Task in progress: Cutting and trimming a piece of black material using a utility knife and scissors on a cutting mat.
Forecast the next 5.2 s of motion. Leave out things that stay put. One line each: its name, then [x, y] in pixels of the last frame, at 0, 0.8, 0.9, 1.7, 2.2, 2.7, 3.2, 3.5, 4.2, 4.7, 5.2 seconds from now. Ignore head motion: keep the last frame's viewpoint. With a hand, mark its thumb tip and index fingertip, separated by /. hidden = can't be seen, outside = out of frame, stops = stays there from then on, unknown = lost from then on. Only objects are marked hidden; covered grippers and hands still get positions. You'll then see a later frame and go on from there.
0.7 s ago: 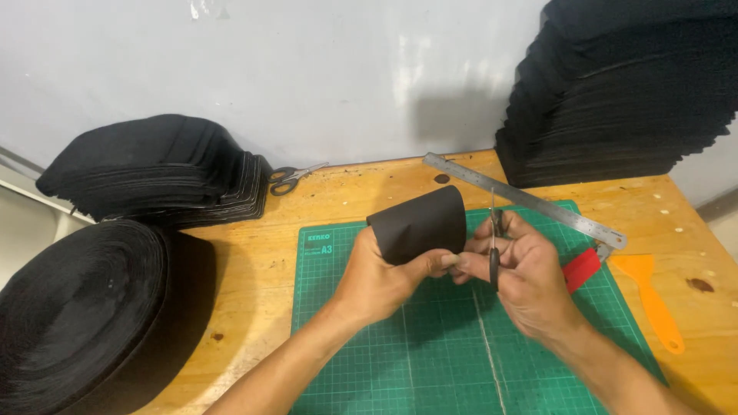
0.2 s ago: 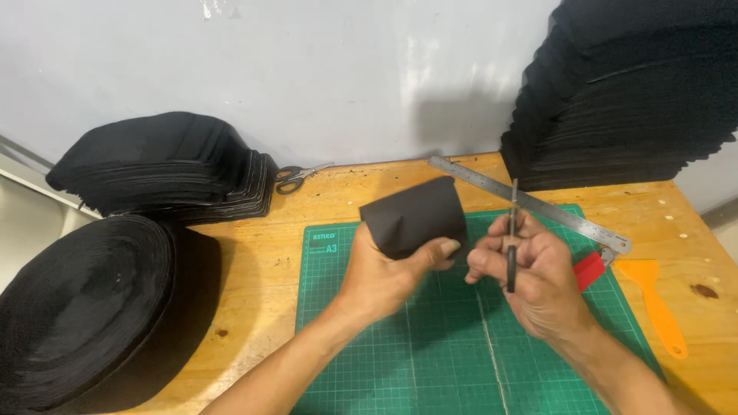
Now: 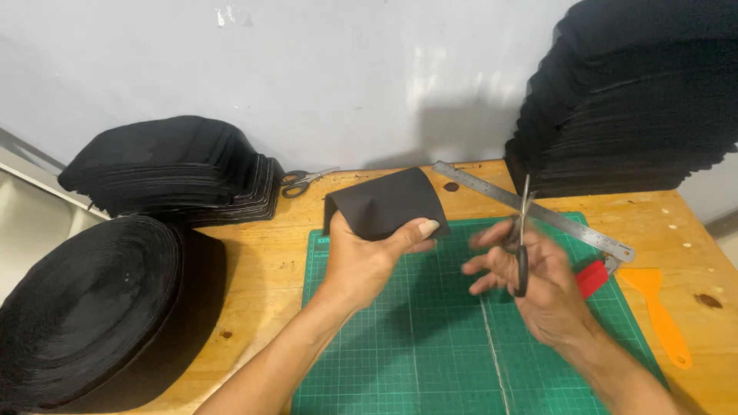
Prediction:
black fabric piece: [386, 204] [399, 208] [401, 209] [415, 216] [430, 229] [448, 246] [440, 237] [427, 217] [443, 243] [424, 232] [401, 215]
black-handled scissors: [522, 236] [467, 272] [468, 273] [474, 263] [505, 243] [515, 243] [517, 236] [520, 235] [515, 236] [546, 224] [485, 259]
left hand: [432, 222]/[415, 197] [440, 234]/[426, 215] [442, 235]/[428, 216] [455, 251]/[443, 230] [454, 248]/[449, 223] [469, 265]/[466, 240] [457, 260]/[451, 234] [450, 251]/[439, 224] [466, 263]/[457, 228] [449, 244]/[433, 226] [427, 220]/[410, 214]
right hand: [490, 256]/[485, 243] [443, 299]/[459, 304] [444, 297]/[453, 302] [452, 283]/[450, 292] [471, 267]/[488, 264] [463, 259]/[474, 224] [484, 251]/[495, 220] [480, 255]/[490, 221] [482, 256]/[490, 230] [504, 241]/[503, 220] [453, 288]/[460, 269]

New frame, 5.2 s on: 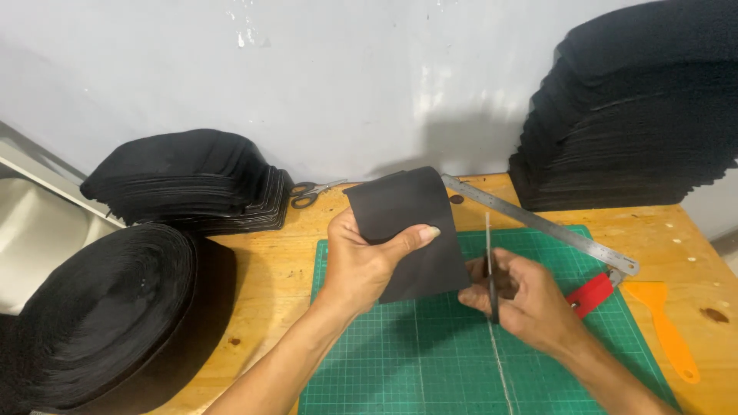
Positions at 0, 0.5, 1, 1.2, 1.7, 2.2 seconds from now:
black fabric piece: [408, 225] [429, 237] [429, 232] [456, 252] [447, 254] [446, 254]
black-handled scissors: [490, 270] [484, 291] [532, 242] [538, 243] [520, 242] [524, 243]
left hand: [433, 230]/[417, 224] [452, 247]/[434, 237] [457, 255]/[435, 234] [481, 288]/[471, 254] [469, 276]/[461, 251] [467, 271]/[459, 247]
right hand: [459, 298]/[465, 279] [459, 305]/[451, 297] [519, 257]/[485, 253] [490, 267]/[515, 236] stops

